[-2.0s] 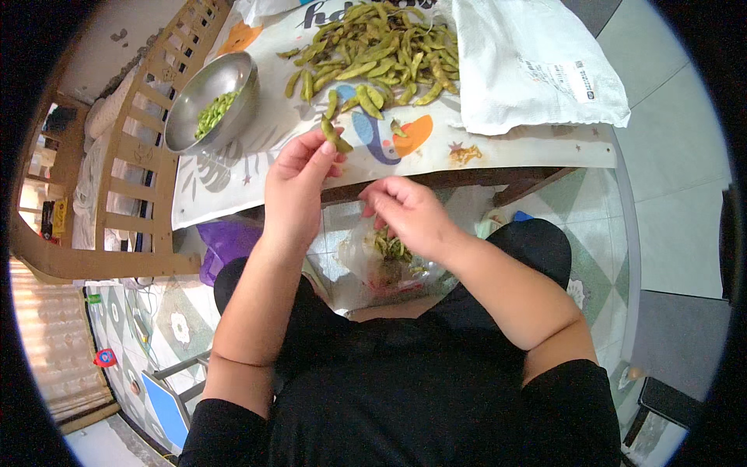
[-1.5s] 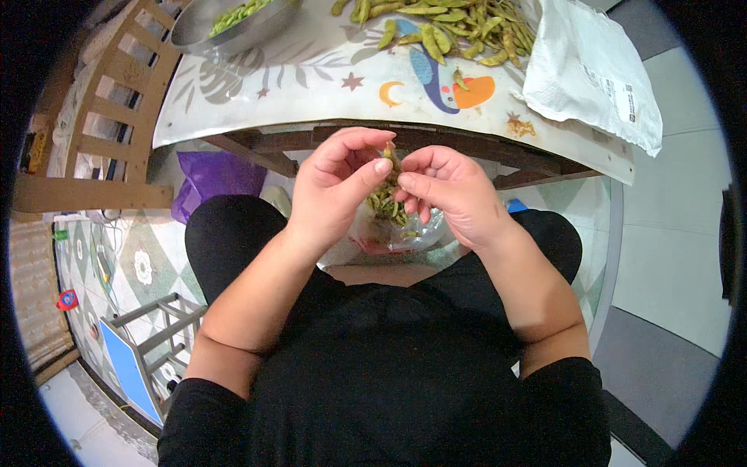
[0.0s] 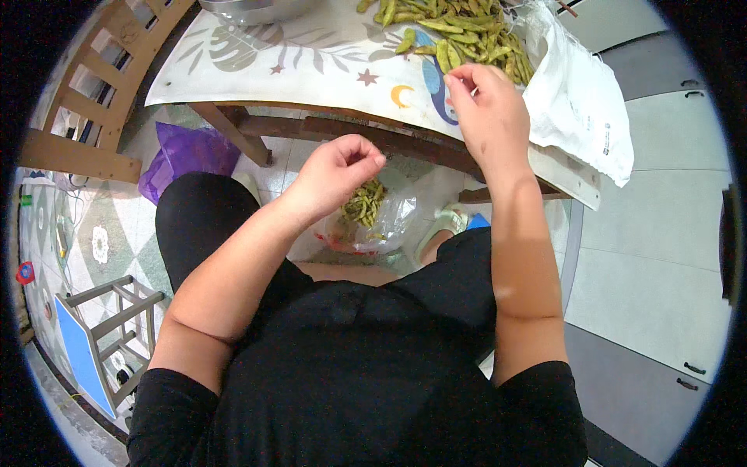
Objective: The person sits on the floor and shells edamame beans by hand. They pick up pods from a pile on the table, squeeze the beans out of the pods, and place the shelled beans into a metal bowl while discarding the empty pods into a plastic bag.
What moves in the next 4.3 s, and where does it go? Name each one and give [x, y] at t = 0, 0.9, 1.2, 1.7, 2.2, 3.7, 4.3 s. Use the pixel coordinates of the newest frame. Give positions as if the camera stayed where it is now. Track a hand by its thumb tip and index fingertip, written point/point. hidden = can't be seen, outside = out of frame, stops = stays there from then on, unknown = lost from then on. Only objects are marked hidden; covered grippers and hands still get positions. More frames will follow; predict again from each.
green edamame pod: [444, 57] [403, 154] [395, 160] [383, 168] [384, 177] [389, 161] [386, 166]
left hand: [380, 159]/[377, 166] [385, 169]/[395, 155] [389, 176]/[396, 158] [381, 175]/[386, 156] [385, 182]/[384, 174] [379, 164]/[389, 162] [372, 163]/[385, 161]
right hand: [452, 82]/[461, 81] [410, 158]/[397, 163] [422, 159]/[411, 175] [392, 182]/[385, 189] [385, 190]/[379, 198] [399, 167]/[391, 177] [393, 165]/[387, 180]

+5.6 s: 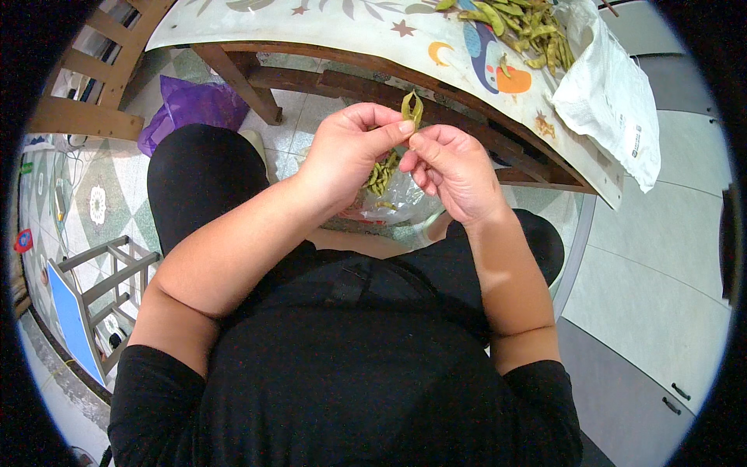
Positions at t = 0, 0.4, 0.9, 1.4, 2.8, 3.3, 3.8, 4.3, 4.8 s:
green edamame pod: [412, 114] [411, 120] [415, 114] [398, 123] [428, 113] hidden hidden hidden hidden
green edamame pod: [493, 18] [493, 18] [493, 18] [493, 18] [493, 18] [493, 18] [487, 9] [413, 124] [421, 153]
left hand: [407, 125]/[407, 126] [399, 124]/[404, 133] [398, 117]/[410, 121] [392, 125]/[407, 128] [387, 115]/[395, 110] [356, 91]/[369, 98] [394, 110]/[399, 131] [410, 124]/[420, 102] [422, 140]/[413, 137]
right hand: [417, 136]/[415, 147] [415, 141]/[412, 151] [418, 132]/[416, 137] [407, 147]/[414, 147] [430, 136]/[435, 138] [441, 146]/[445, 142] [500, 21]/[509, 22] [425, 134]/[418, 129] [428, 150]/[421, 159]

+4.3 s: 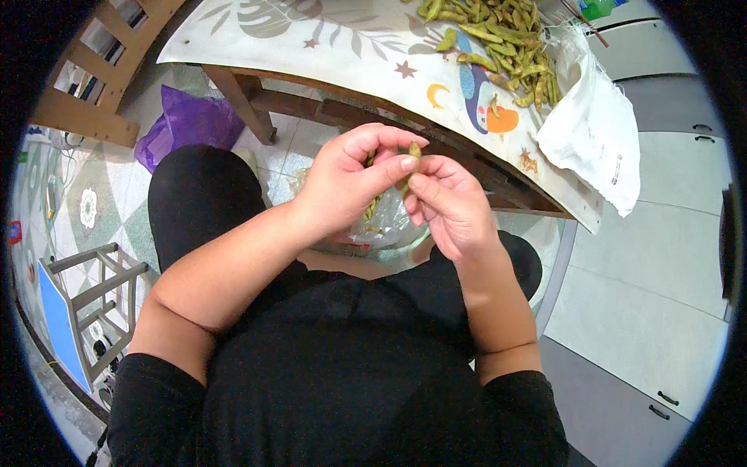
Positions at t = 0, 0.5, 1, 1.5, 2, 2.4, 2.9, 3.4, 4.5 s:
green edamame pod: [411, 163] [416, 189] [415, 185] [410, 177] [411, 171] [400, 160] [399, 158] [400, 158] [414, 152]
left hand: [408, 163]/[418, 142] [417, 176]/[409, 173] [402, 163]/[402, 165] [403, 161]/[408, 161] [407, 165]/[405, 167] [396, 157]/[394, 165] [395, 162]/[399, 159] [396, 164]/[399, 164] [357, 127]/[371, 136]
right hand: [421, 172]/[414, 166] [422, 186]/[415, 194] [424, 177]/[420, 189] [410, 173]/[408, 175] [416, 169]/[410, 174] [416, 166]/[412, 168] [408, 177]/[407, 180] [411, 175]/[409, 181] [422, 174]/[430, 179]

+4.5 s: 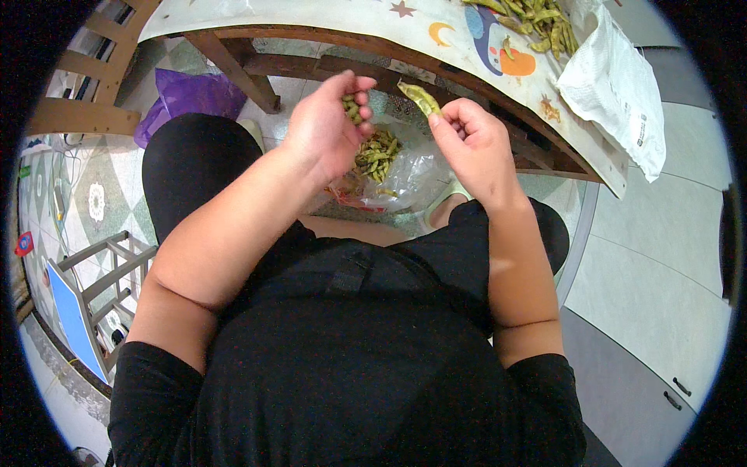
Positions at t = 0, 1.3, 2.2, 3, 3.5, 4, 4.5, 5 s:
green edamame pod: [486, 4] [458, 64] [424, 117] [423, 124] [423, 103] [415, 111] [401, 132] [413, 137]
left hand: [355, 77]/[371, 86] [398, 79]/[409, 72] [421, 124]/[417, 112] [413, 104]/[414, 115] [411, 102]/[412, 108] [399, 104]/[407, 108] [397, 135]/[402, 134] [414, 146]/[408, 158]
right hand: [431, 123]/[440, 129] [473, 66]/[444, 59] [434, 136]/[414, 133] [437, 118]/[415, 139] [434, 122]/[424, 127] [425, 118]/[419, 125] [407, 139]/[408, 145] [421, 138]/[418, 151]

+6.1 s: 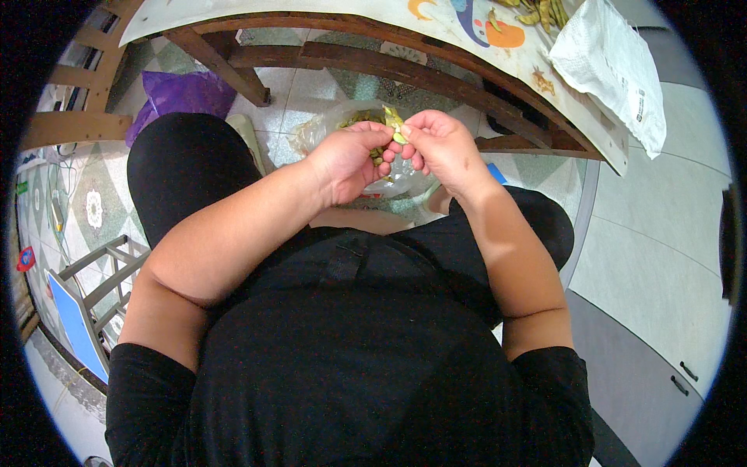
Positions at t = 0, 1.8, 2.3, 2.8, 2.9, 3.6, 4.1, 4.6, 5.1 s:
small green edamame pod: hidden outside [422, 90] [409, 94] [406, 93] [412, 104] hidden hidden hidden
green edamame pod: outside outside outside outside outside outside outside outside [402, 92]
left hand: [389, 131]/[394, 133] [368, 90]/[382, 102] [404, 90]/[409, 85] [405, 108]/[407, 104] [405, 103]/[402, 102] [387, 78]/[390, 95] [367, 68]/[379, 90] [367, 63]/[378, 79] [399, 98]/[400, 86]
right hand: [402, 129]/[402, 135] outside [441, 84]/[435, 85] [424, 109]/[413, 116] [420, 116]/[410, 121] [414, 123]/[414, 120] outside outside [406, 120]/[402, 106]

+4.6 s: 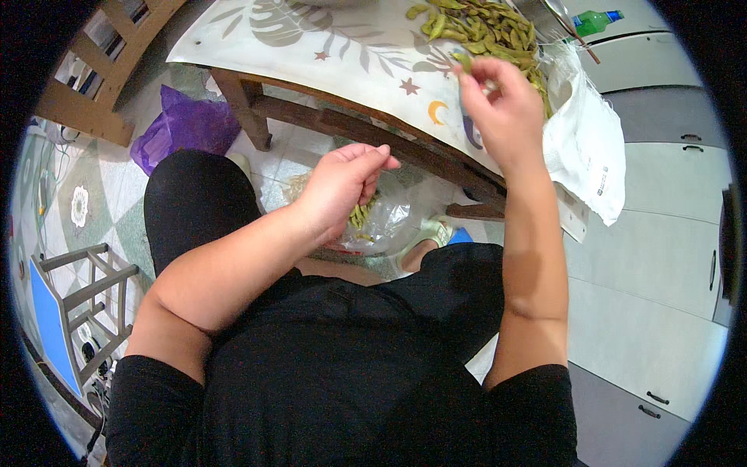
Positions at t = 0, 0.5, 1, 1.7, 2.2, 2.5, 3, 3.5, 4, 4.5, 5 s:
green edamame pod: [463, 61] [412, 182] [410, 192] [404, 202] [415, 199] [413, 189] [412, 177] [401, 172] [402, 177] [399, 183] [403, 165]
left hand: [387, 151]/[392, 166] [410, 189]/[411, 177] [412, 191]/[406, 185] [403, 177]/[401, 184] [406, 177]/[412, 184] [401, 172]/[414, 175] [394, 172]/[402, 172] [401, 171]/[398, 178] [392, 172]/[397, 177] [391, 175]/[402, 179] [398, 169]/[404, 170]
right hand: [468, 85]/[467, 75] [410, 205]/[409, 192] [408, 209]/[402, 206] [409, 193]/[401, 205] [424, 185]/[411, 195] [419, 181]/[407, 190] [415, 172]/[410, 185] [410, 181]/[403, 189] [414, 181]/[404, 188] [401, 190]/[406, 194] [415, 176]/[405, 184]

